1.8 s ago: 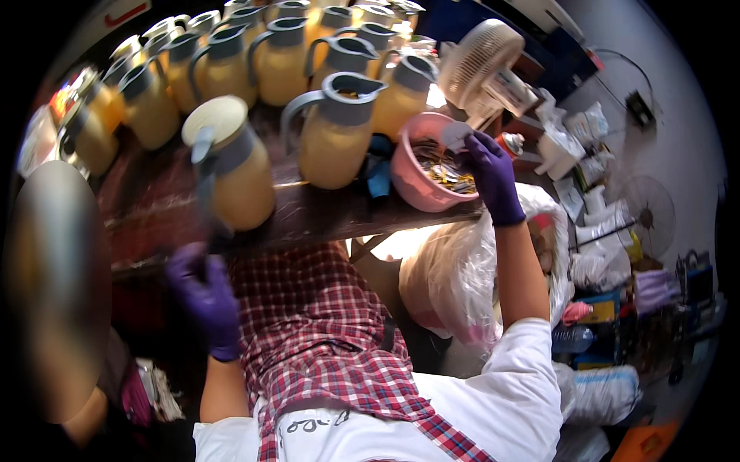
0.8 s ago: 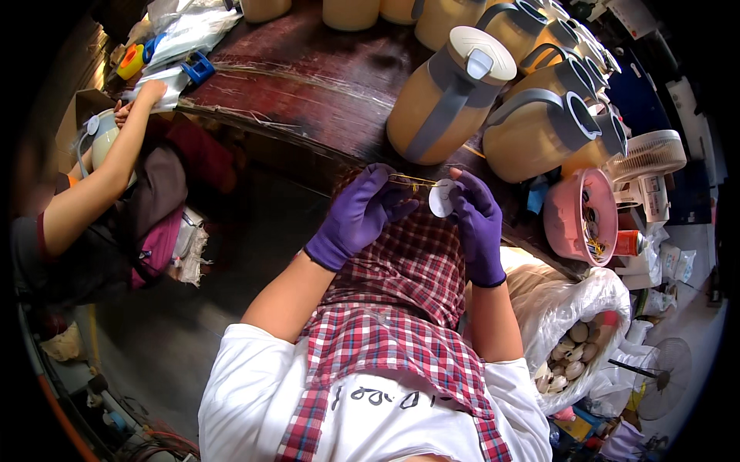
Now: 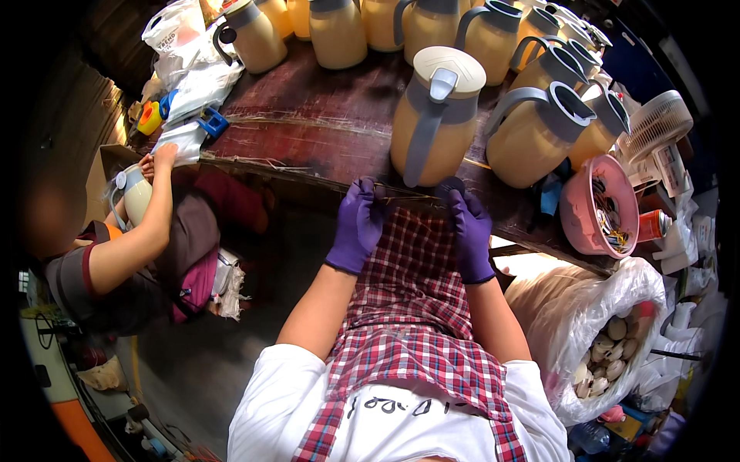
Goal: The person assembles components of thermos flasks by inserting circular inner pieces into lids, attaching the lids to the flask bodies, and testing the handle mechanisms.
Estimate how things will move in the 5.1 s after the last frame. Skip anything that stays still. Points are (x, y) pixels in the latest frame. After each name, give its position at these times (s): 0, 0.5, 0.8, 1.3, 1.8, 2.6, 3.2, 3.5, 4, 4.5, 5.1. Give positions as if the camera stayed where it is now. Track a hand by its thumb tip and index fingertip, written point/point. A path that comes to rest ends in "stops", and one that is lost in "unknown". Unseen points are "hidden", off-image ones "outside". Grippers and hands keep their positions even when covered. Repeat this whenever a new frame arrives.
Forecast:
cream thermos flask with grey handle and cream lid: (436, 118) (436, 118) (436, 118) (424, 135) (414, 117) (406, 133) (405, 150) (323, 99) (270, 57) stops
cream thermos flask with grey handle: (338, 32) (338, 32) (338, 32) (338, 32) (338, 32) (338, 32) (338, 32) (338, 32) (338, 32) (323, 44) (427, 132)
round tag with gold string: (445, 193) (432, 117) (415, 112) (338, 83) (404, 155) (396, 132) (367, 115) (331, 89) hidden hidden hidden
left hand: (372, 183)/(388, 187) (389, 135)/(385, 107) (392, 122)/(372, 79) (339, 73)/(328, 52) (394, 173)/(397, 163) (399, 155)/(399, 149) (386, 177)/(390, 154) (328, 139)/(330, 120) (335, 43)/(314, 19) (279, 37)/(278, 27) (364, 113)/(370, 73)
right hand: (457, 194)/(449, 194) (446, 123)/(452, 111) (421, 128)/(424, 103) (427, 134)/(428, 93) (394, 196)/(403, 171) (428, 164)/(409, 181) (409, 206)/(395, 186) (413, 183)/(393, 179) (432, 262)/(420, 259) (612, 227)/(606, 215) (599, 185)/(602, 186)

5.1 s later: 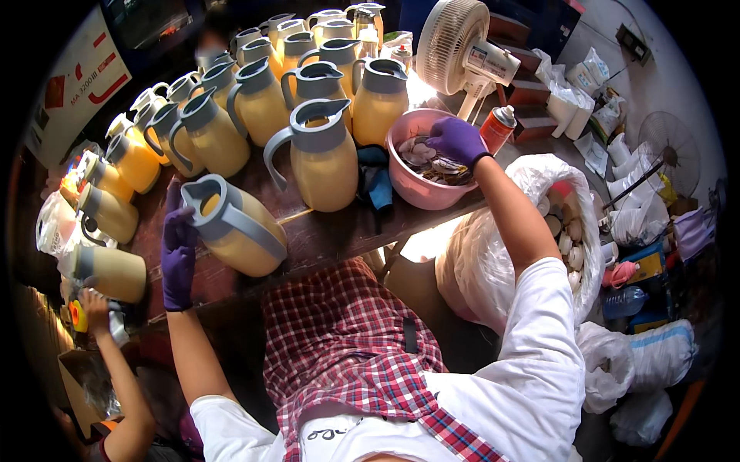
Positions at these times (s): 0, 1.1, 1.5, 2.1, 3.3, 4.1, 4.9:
cream thermos flask with grey handle: (235, 228) (224, 237) (224, 237) (238, 234) (347, 317) (307, 343) (280, 323)
round tag with gold string: (425, 150) (305, 240) (236, 221) (169, 255) (332, 320) (281, 333) (315, 316)
cream flask lid with grey lever: hidden hidden hidden hidden (416, 244) (314, 321) (340, 284)
left hand: (191, 242)/(179, 210) (268, 285)/(270, 269) (231, 250)/(216, 225) (167, 270)/(152, 252) (321, 335)/(322, 308) (282, 339)/(290, 303) (325, 341)/(311, 326)
right hand: (424, 139)/(431, 137) (318, 237)/(320, 236) (253, 212)/(247, 203) (235, 239)/(224, 214) (435, 248)/(446, 201) (388, 325)/(378, 273) (343, 267)/(335, 229)

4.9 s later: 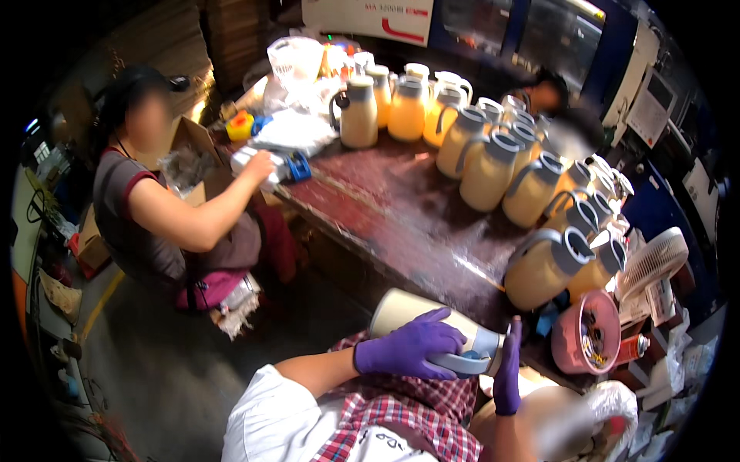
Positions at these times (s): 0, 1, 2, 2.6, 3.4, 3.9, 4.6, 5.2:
cream thermos flask with grey handle: (434, 333) (415, 341) (365, 153) (359, 144) stops
cream thermos flask with grey handle: (459, 143) (459, 143) (459, 143) (459, 143) (398, 143) (402, 194) (436, 200) (428, 216)
cream thermos flask with grey handle: (488, 171) (488, 171) (488, 171) (488, 171) (488, 171) (446, 246) (490, 235) (490, 235)
round tag with gold string: (472, 355) (462, 369) (349, 157) (346, 137) stops
round tag with gold string: hidden hidden hidden hidden hidden hidden (562, 320) (471, 257)
cream flask lid with grey lever: (503, 352) hidden (355, 114) (359, 107) stops
left hand: (449, 374)/(454, 356) (430, 390)/(436, 374) (344, 178)/(340, 176) (433, 126)/(434, 111) (375, 120)/(372, 121) (381, 145)/(388, 141) (452, 268)/(455, 247) (401, 248)/(407, 243)
right hand: (502, 343)/(517, 317) (475, 331)/(465, 326) (468, 339)/(462, 331) (446, 368)/(443, 361) (451, 361)/(451, 351) (590, 326)/(590, 319) (570, 323)/(577, 303) (474, 261)/(474, 252)

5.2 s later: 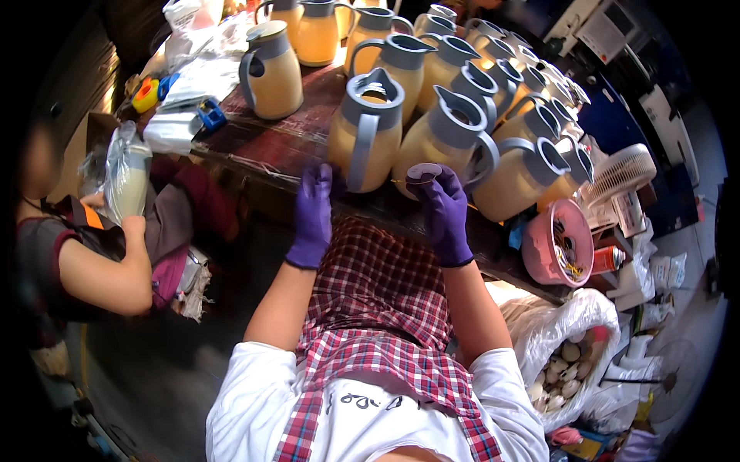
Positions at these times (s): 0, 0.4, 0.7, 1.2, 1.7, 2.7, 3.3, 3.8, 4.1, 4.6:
cream thermos flask with grey handle: (367, 133) (367, 133) (367, 133) (367, 133) (362, 134) (323, 186) (411, 291) (422, 307) stops
round tag with gold string: (423, 174) (390, 210) (386, 189) (368, 139) (348, 140) hidden hidden hidden hidden hidden
cream flask lid with grey lever: hidden hidden hidden hidden hidden hidden hidden (509, 308) (498, 304) (490, 307)
left hand: (340, 177)/(345, 170) (352, 214)/(361, 213) (319, 192)/(329, 186) (348, 146)/(350, 116) (338, 146)/(357, 132) (303, 197)/(308, 167) (389, 262)/(391, 259) (413, 273)/(415, 270) (431, 293)/(431, 279) (446, 312)/(440, 291)
right hand: (427, 178)/(425, 168) (396, 217)/(394, 205) (393, 195)/(391, 188) (382, 138)/(381, 124) (375, 130)/(370, 109) (549, 345)/(558, 340) (554, 340)/(566, 335) (492, 331)/(510, 287) (487, 319)/(496, 279) (498, 286)/(482, 265)

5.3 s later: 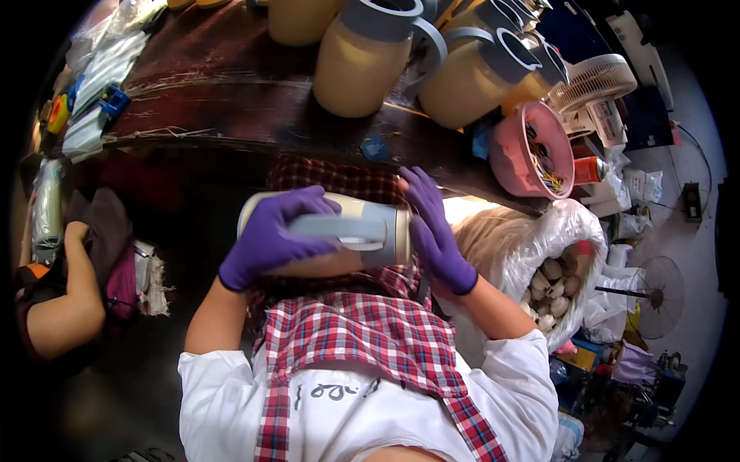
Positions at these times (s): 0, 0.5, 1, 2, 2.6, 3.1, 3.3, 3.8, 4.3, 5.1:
cream thermos flask with grey handle: (324, 234) (339, 239) (206, 45) (144, 22) stops
cream thermos flask with grey handle: hidden hidden hidden outside outside (221, 53) (268, 60) (277, 59) (277, 59) (282, 66)
round tag with gold string: hidden hidden (199, 34) (119, 37) hidden hidden hidden hidden hidden hidden
round tag with gold string: (373, 148) (373, 148) (373, 148) (373, 148) (373, 148) (373, 148) (361, 156) (332, 176) (301, 149) (244, 48)
cream flask lid with grey lever: (402, 236) (409, 218) outside outside stops
left hand: (339, 244)/(333, 220) (346, 261)/(339, 240) (172, 94)/(172, 81) outside outside (174, 42)/(170, 28) (221, 50)/(222, 13) (293, 181)/(300, 169) (230, 149)/(236, 150) (235, 66)/(236, 37)
right hand: (414, 226)/(398, 195) (417, 190)/(390, 176) (399, 177)/(390, 157) (353, 223)/(344, 218) (348, 227)/(338, 220) (391, 183)/(392, 160) (376, 156)/(376, 140) (339, 167)/(336, 154) (319, 149)/(310, 138) (257, 38)/(258, 17)

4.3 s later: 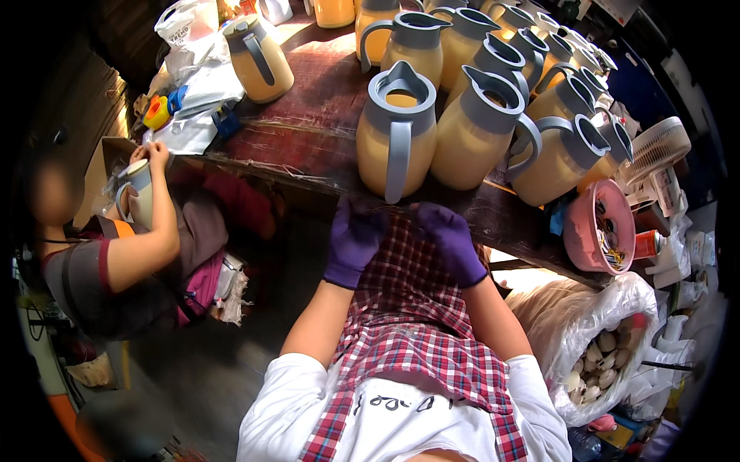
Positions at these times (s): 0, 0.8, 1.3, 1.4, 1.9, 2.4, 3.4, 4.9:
cream thermos flask with grey handle: (397, 133) (407, 146) (390, 150) (430, 175) (367, 193) (466, 306) (470, 283) (312, 50)
round tag with gold string: (405, 210) (374, 120) hidden hidden hidden hidden (508, 295) hidden
cream flask lid with grey lever: hidden hidden hidden hidden hidden (572, 324) (524, 292) (291, 10)
left hand: (345, 200)/(352, 203) (371, 139)/(373, 115) (328, 104)/(335, 80) (296, 138)/(281, 107) (390, 232)/(383, 201) (439, 266)/(438, 262) (484, 313)/(491, 290) (321, 83)/(298, 65)
right hand: (424, 215)/(415, 204) (394, 123)/(393, 102) (410, 164)/(412, 138) (476, 216)/(487, 205) (552, 367)/(560, 362) (574, 337)/(595, 309) (530, 285)/(529, 256) (471, 293)/(465, 277)

